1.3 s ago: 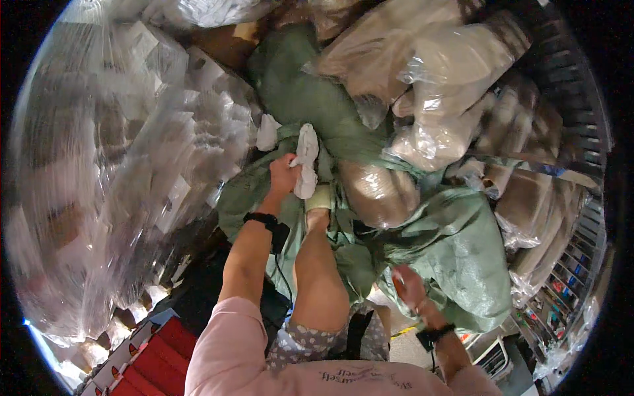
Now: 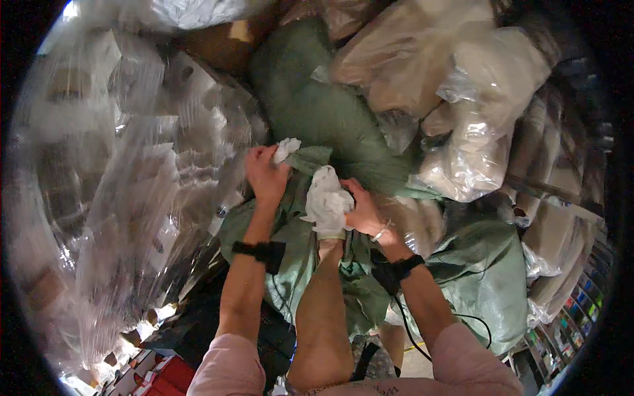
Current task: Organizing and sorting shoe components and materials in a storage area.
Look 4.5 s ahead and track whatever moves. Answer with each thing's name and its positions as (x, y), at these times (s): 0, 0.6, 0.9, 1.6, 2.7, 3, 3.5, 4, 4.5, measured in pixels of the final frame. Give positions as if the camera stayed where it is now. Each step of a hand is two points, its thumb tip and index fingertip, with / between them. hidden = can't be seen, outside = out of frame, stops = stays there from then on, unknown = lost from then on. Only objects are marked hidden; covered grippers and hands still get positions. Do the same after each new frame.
large crumpled white paper: (327, 201) (375, 268) (429, 320) (445, 347) (428, 357) (426, 369) (424, 369) (426, 392) outside
small crumpled white paper: (285, 150) (278, 273) (438, 313) hidden hidden hidden hidden hidden hidden
plastic-wrapped stack of beige insoles: (495, 71) (495, 71) (495, 71) (532, 89) (514, 102) (511, 115) (522, 121) hidden hidden
left hand: (291, 164)/(283, 153) (300, 259)/(278, 238) (449, 289)/(438, 278) (509, 149)/(506, 149) (497, 146)/(486, 141) (504, 138)/(481, 131) (510, 98)/(509, 103) unknown
right hand: (332, 218)/(337, 180) (361, 296)/(382, 228) (427, 297)/(412, 249) (464, 338)/(457, 319) (415, 366)/(442, 343) (418, 372)/(447, 356) (415, 375)/(446, 358) outside/(438, 387) outside

